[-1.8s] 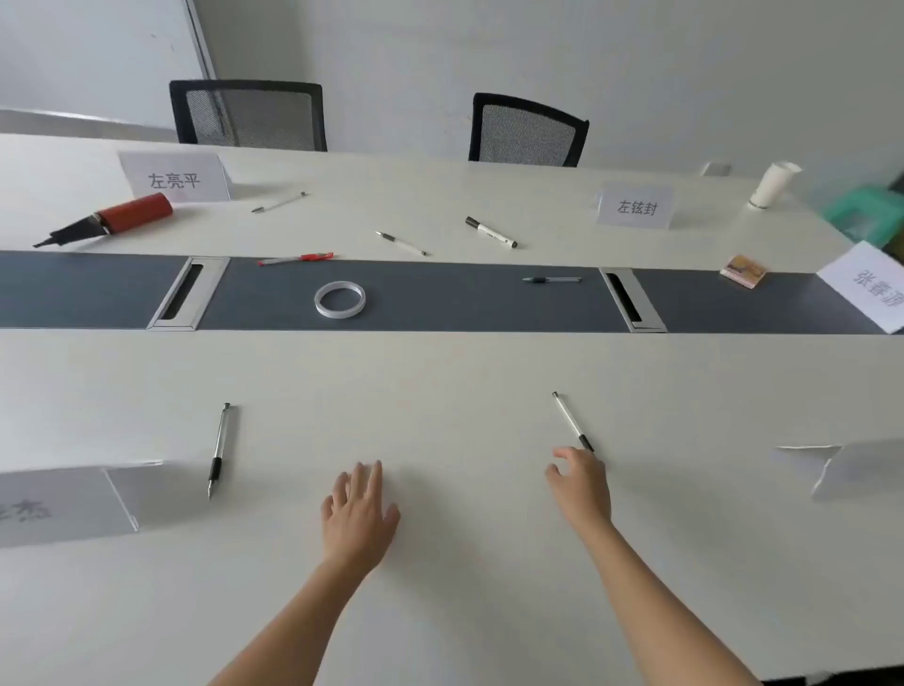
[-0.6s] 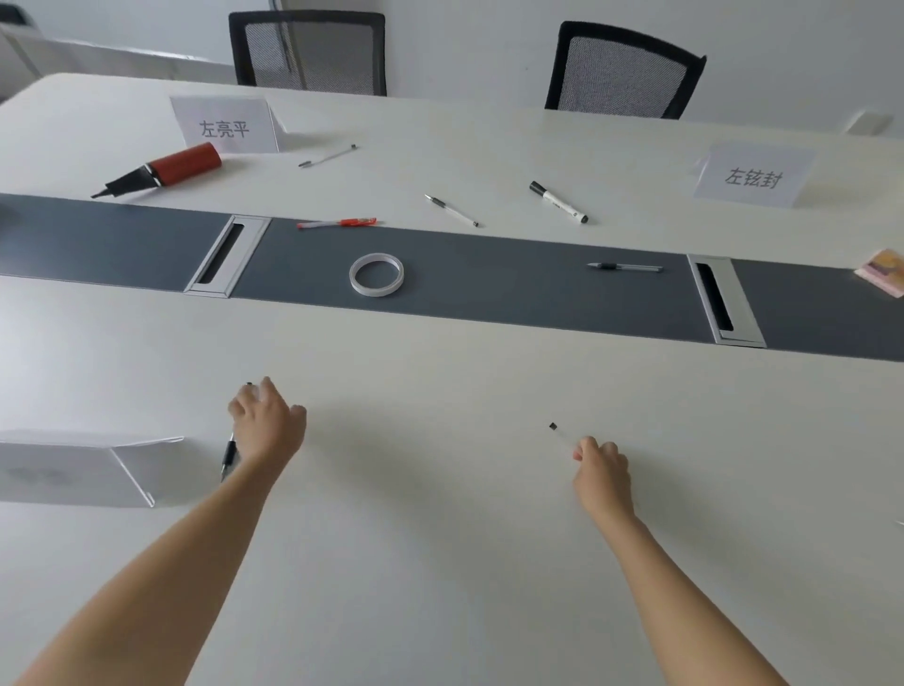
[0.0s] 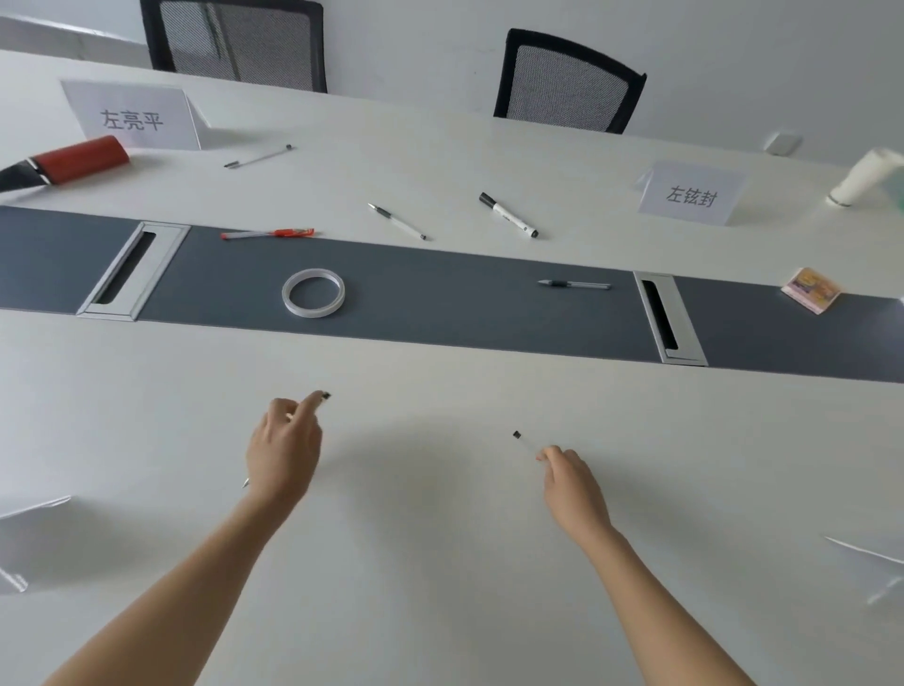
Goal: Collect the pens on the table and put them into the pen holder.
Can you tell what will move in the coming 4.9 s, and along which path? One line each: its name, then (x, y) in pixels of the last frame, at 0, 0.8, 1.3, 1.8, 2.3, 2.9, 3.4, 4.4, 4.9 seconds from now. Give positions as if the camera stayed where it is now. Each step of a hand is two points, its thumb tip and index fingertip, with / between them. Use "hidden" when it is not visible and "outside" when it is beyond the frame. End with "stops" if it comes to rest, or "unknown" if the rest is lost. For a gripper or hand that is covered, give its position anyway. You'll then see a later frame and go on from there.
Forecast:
clear pen with black grip: (542, 458) (585, 290) (562, 283) (533, 310) (534, 307) (487, 401) (497, 590) outside hidden
clear pen with black grip: (287, 438) (371, 393) (371, 393) (400, 246) (394, 236) (331, 449) (246, 633) outside outside
clear pen with black grip: (575, 284) (575, 284) (560, 285) (530, 309) (531, 306) (482, 396) (485, 574) outside hidden
clear pen with black grip: (398, 221) (398, 221) (398, 221) (398, 221) (400, 230) (319, 474) (242, 658) outside outside
left hand: (305, 429)/(322, 401) (380, 397)/(395, 367) (380, 397)/(393, 367) (398, 247)/(407, 241) (396, 231)/(408, 226) (339, 441)/(341, 427) (244, 651)/(251, 635) outside outside
right hand: (556, 466)/(545, 460) (584, 295)/(581, 281) (556, 288)/(560, 286) (530, 310)/(536, 309) (527, 309)/(535, 308) (488, 401)/(487, 405) (479, 584)/(478, 589) outside unknown

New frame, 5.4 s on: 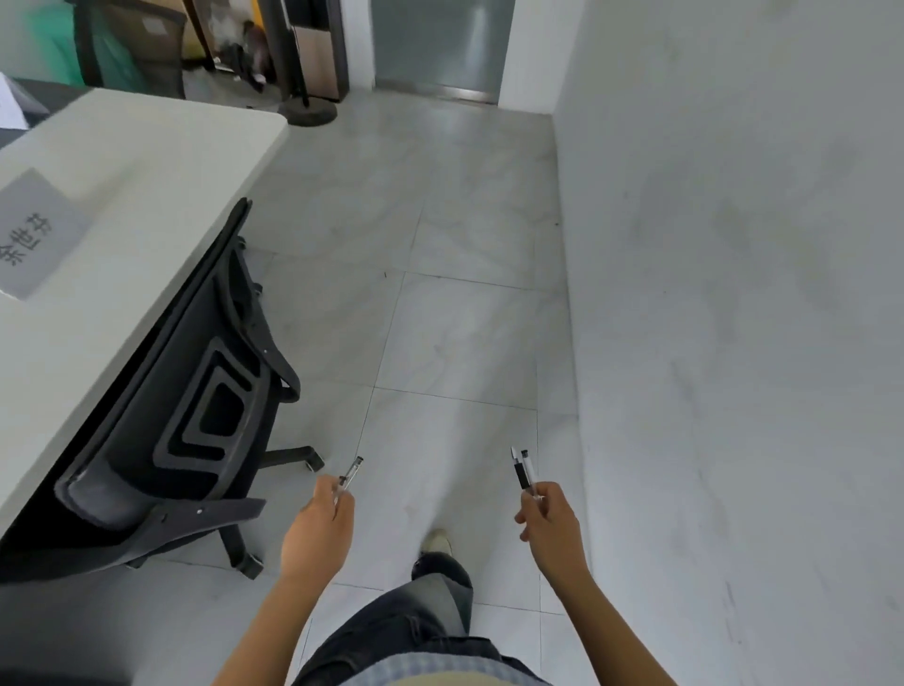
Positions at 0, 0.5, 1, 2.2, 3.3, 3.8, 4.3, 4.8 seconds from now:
clear pen with black grip: (533, 480) (584, 343) (571, 222) (419, 123) (317, 32) (287, 2) outside outside
clear pen with black grip: (342, 482) (466, 325) (485, 225) (347, 129) (254, 28) (231, 6) (190, 0) outside
clear pen with black grip: (524, 480) (577, 342) (566, 222) (416, 123) (315, 32) (284, 2) outside outside
clear pen with black grip: (335, 496) (462, 326) (489, 222) (346, 123) (253, 20) outside outside outside
left hand: (339, 491)/(344, 499) (467, 328)/(467, 339) (485, 229)/(493, 238) (348, 127)/(354, 139) (255, 29)/(259, 33) (232, 8)/(237, 9) (191, 2)/(199, 4) outside
right hand: (526, 491)/(521, 495) (575, 348)/(570, 349) (568, 227)/(563, 228) (418, 127)/(417, 128) (317, 34)/(316, 37) (285, 4)/(286, 6) outside outside

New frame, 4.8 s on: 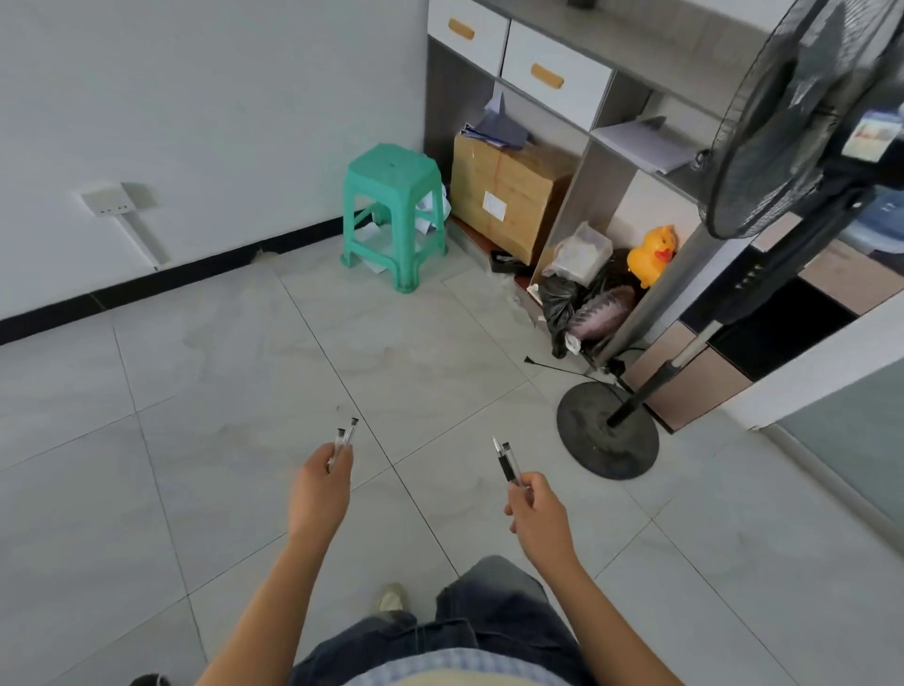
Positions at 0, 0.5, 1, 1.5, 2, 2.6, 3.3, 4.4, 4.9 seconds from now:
clear pen with black grip: (518, 475) (545, 307) (524, 260) (500, 175) (532, 104) (577, 11) outside outside outside
clear pen with black grip: (342, 446) (419, 313) (412, 265) (403, 156) (454, 111) (508, 12) outside outside outside
clear pen with black grip: (508, 471) (540, 299) (520, 252) (496, 165) (528, 92) outside outside outside outside
clear pen with black grip: (333, 454) (414, 316) (408, 267) (399, 155) (450, 111) (505, 11) outside outside outside
left hand: (346, 446)/(345, 472) (428, 299)/(432, 314) (423, 242)/(427, 260) (409, 132)/(414, 143) (461, 90)/(461, 100) outside outside outside outside
right hand: (510, 485)/(507, 491) (542, 301)/(539, 304) (524, 250)/(522, 252) (496, 163)/(493, 162) (527, 86)/(524, 89) outside outside outside (594, 20)/(609, 12)

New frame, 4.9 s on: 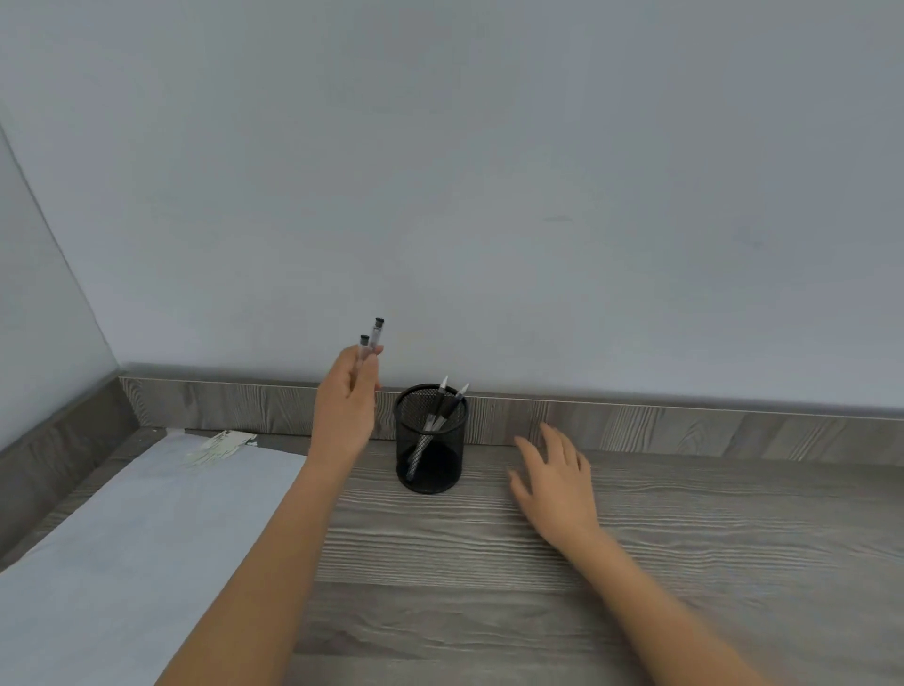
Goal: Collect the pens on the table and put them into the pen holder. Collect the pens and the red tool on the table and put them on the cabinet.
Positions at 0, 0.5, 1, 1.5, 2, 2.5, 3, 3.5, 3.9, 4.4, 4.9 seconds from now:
clear pen with black grip: (369, 356) (402, 375) (413, 401) (418, 420) (420, 435) (420, 431) (420, 431) (420, 431) hidden hidden hidden
clear pen with black grip: (357, 371) (410, 380) (415, 394) (421, 387) (422, 406) (419, 433) (419, 433) (419, 433) hidden hidden hidden
left hand: (372, 353)/(389, 349) (370, 422)/(398, 423) (359, 402)/(385, 413) (369, 395)/(386, 408) (398, 392)/(409, 403) (394, 455)/(397, 439) (386, 614)/(373, 609) outside unknown
right hand: (511, 499)/(520, 460) (512, 482)/(525, 465) (510, 485)/(525, 468) (511, 485)/(525, 469) (514, 485)/(527, 470) (515, 483)/(528, 469) (542, 580)/(549, 534) outside unknown

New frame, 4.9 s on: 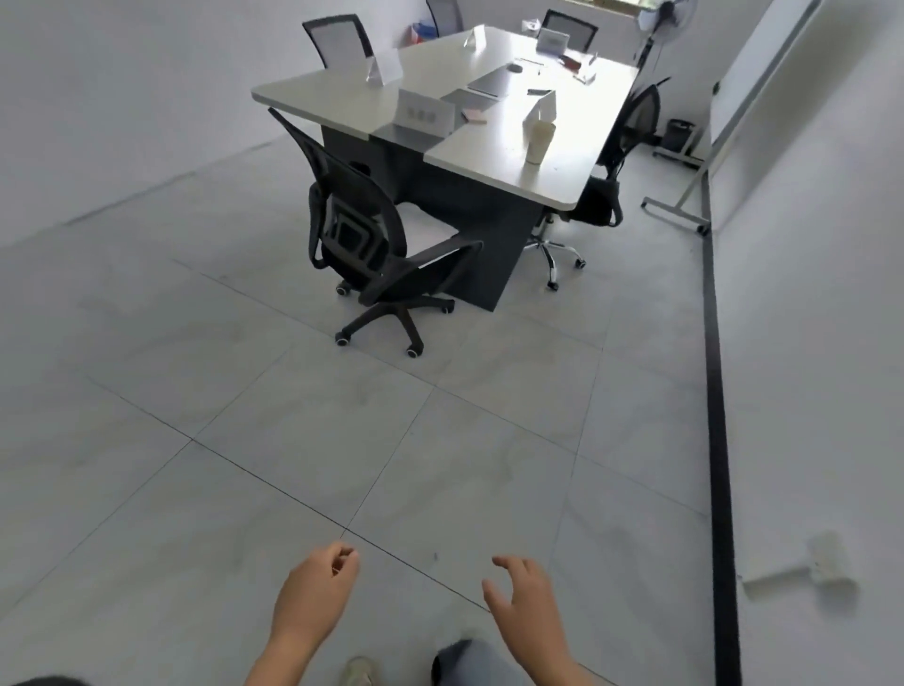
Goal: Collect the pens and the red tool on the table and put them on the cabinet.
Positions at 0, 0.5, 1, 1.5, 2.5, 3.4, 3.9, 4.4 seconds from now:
left hand: (353, 555)/(360, 568) (507, 439)/(510, 454) (579, 373)/(587, 381) (622, 261)/(626, 268) (696, 233)/(703, 237) (718, 178)/(723, 179) (705, 172)/(709, 175) (686, 131)/(689, 134)
right hand: (486, 573)/(490, 547) (626, 459)/(628, 445) (676, 402)/(676, 396) (694, 305)/(694, 304) (760, 238)/(756, 238) (767, 175)/(763, 175) (745, 170)/(739, 171) (714, 140)/(709, 141)

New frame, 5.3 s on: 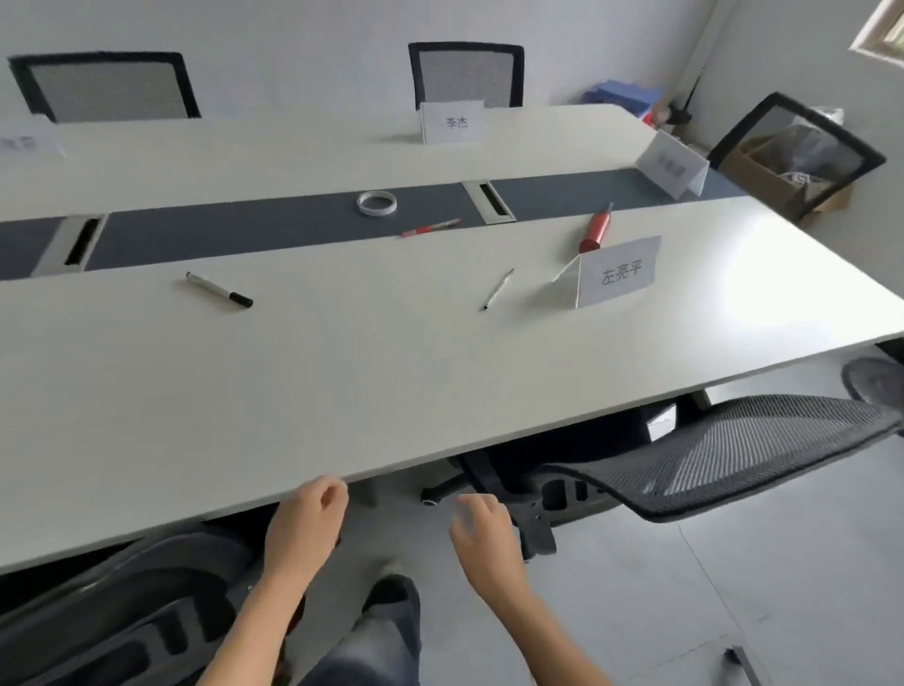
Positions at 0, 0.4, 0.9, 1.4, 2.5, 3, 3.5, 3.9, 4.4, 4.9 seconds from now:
slim white pen with black ends: (499, 289) (499, 289) (499, 289) (488, 275) (502, 271) (490, 288) (417, 349) (429, 393) (420, 494) outside
red pen: (429, 228) (429, 228) (429, 228) (429, 228) (420, 251) (356, 318) (331, 348) (338, 410) (327, 678) outside
left hand: (337, 486)/(348, 505) (355, 351)/(353, 348) (378, 360)/(371, 368) (362, 337)/(359, 346) (397, 267)/(400, 271) (338, 344)/(328, 327) (295, 321)/(299, 320) (304, 352)/(309, 352) (303, 611)/(283, 595) outside
right hand: (457, 508)/(456, 485) (453, 394)/(454, 383) (492, 302)/(502, 309) (497, 287)/(500, 293) (504, 285)/(510, 289) (495, 306)/(499, 308) (432, 359)/(432, 361) (446, 402)/(446, 404) (443, 500)/(443, 511) outside

